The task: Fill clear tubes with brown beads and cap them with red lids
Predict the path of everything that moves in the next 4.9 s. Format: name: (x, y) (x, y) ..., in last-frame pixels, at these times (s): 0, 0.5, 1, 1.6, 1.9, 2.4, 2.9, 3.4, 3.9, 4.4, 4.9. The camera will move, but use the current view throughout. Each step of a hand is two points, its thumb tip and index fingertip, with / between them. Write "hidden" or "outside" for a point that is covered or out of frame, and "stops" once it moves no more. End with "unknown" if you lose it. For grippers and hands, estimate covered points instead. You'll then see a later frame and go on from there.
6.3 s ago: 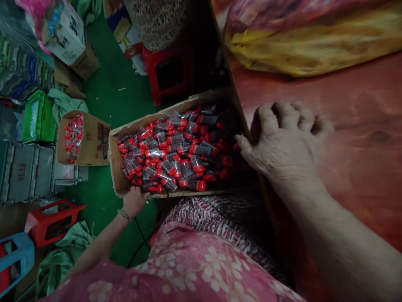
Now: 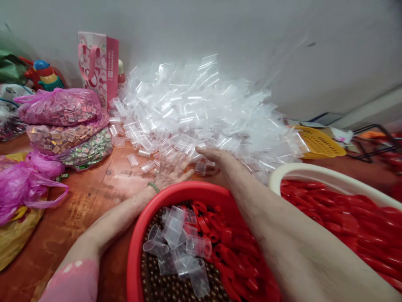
bunch of clear tubes: (187, 162) (186, 163) (184, 157) (222, 163) (211, 235) (203, 239) (205, 232) stops
clear plastic tube: hidden hidden hidden hidden hidden outside outside (241, 281) (267, 300) outside outside

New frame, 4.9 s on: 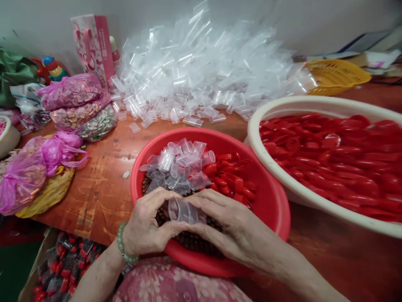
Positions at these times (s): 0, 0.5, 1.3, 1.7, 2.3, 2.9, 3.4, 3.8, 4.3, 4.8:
clear plastic tube: (183, 211) (205, 215) (173, 215) (182, 209) (185, 212) (176, 208) (176, 206) (169, 205) (183, 209) (172, 206)
left hand: (189, 222)/(181, 201) (170, 167)/(166, 150) (161, 164)/(162, 152) (178, 220)/(177, 184) (188, 223)/(190, 191) (182, 219)/(190, 206) (180, 211)/(182, 205) (177, 212)/(179, 207) (188, 213)/(193, 209) (187, 212)/(186, 207)
right hand: (190, 220)/(184, 212) (211, 218)/(205, 222) (174, 226)/(162, 212) (183, 219)/(164, 205) (188, 226)/(173, 216) (181, 219)/(185, 214) (187, 214)/(199, 217) (219, 216)/(213, 215) (226, 189)/(225, 190) (231, 205)/(229, 196)

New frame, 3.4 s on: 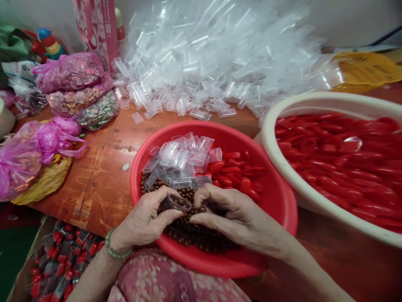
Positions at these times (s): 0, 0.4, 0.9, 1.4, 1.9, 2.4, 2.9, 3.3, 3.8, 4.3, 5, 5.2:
clear plastic tube: (177, 204) (171, 203) (185, 208) (174, 203) (171, 202) (167, 197) (170, 201) (170, 204) (176, 204) (177, 207) (175, 204) (170, 205)
red oval lid: hidden hidden hidden (229, 203) (210, 197) (187, 201) (185, 202) (185, 203) (199, 195) (182, 200) (180, 199) (175, 199)
left hand: (181, 210)/(184, 203) (179, 212)/(181, 206) (190, 213)/(195, 208) (189, 211)/(188, 206) (190, 210)/(179, 206) (190, 208)/(182, 192) (192, 209)/(189, 193) (190, 207)/(189, 202) (192, 211)/(192, 206) (193, 216)/(190, 213) (195, 213)/(199, 213) (193, 211)/(209, 211)
right hand: (189, 214)/(202, 218) (222, 217)/(215, 215) (230, 188)/(228, 189) (239, 207)/(238, 198) (208, 201)/(213, 193) (188, 214)/(186, 203) (189, 210)/(181, 205) (189, 210)/(179, 198) (201, 201)/(188, 193) (197, 205)/(177, 199) (193, 205)/(174, 193) (187, 206)/(168, 197)

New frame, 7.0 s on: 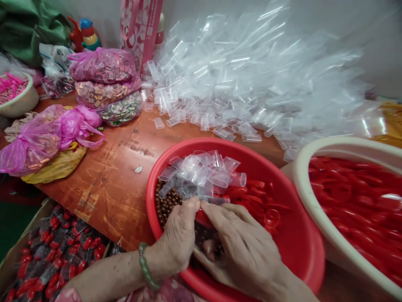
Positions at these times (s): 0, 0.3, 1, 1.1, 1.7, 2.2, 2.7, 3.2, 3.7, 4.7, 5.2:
clear plastic tube: hidden hidden (165, 192) (167, 190) (168, 174) (187, 189) (190, 210) (185, 222) (195, 228) (183, 223) (178, 208)
clear plastic tube: (158, 122) (158, 122) (158, 122) (158, 122) (158, 122) (160, 122) (160, 133) (154, 141) (153, 142) (155, 146) (152, 142)
right hand: (194, 232)/(199, 201) (196, 248)/(183, 215) (176, 190)/(172, 192) (175, 187)/(174, 189) (180, 172)/(168, 173) (193, 179)/(188, 190) (191, 214)/(192, 220) (187, 227)/(181, 220) (195, 238)/(189, 230) (183, 229)/(183, 229) (178, 217)/(171, 205)

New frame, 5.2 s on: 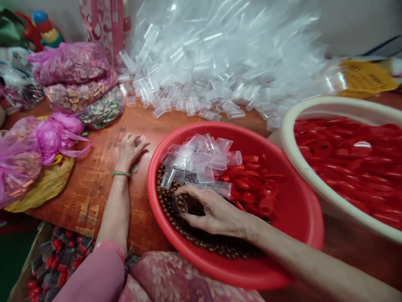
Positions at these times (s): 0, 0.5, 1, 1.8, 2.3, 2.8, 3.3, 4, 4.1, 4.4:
clear plastic tube: (183, 203) (200, 203) (219, 222) (207, 217) (216, 229) (216, 227) (209, 215) (208, 213) stops
clear plastic tube: (141, 140) (138, 148) stops
red oval lid: hidden hidden hidden hidden hidden hidden hidden (267, 197) (272, 191) (238, 212)
left hand: (146, 143)/(141, 139) (131, 154)/(126, 143) (229, 232)/(227, 202) (217, 222)/(215, 216) (222, 241)/(238, 234) (224, 234)/(231, 228) (221, 223)/(222, 219) (219, 221)/(222, 219) (223, 220)/(223, 217) (221, 215)/(225, 199)
right hand: (185, 213)/(175, 202) (201, 217)/(186, 200) (221, 232)/(201, 214) (227, 228)/(238, 228) (251, 220)/(243, 224) (244, 184)/(249, 187) (257, 185)/(256, 188) (267, 198)/(262, 194) (277, 201)/(272, 194) (250, 216)/(242, 209)

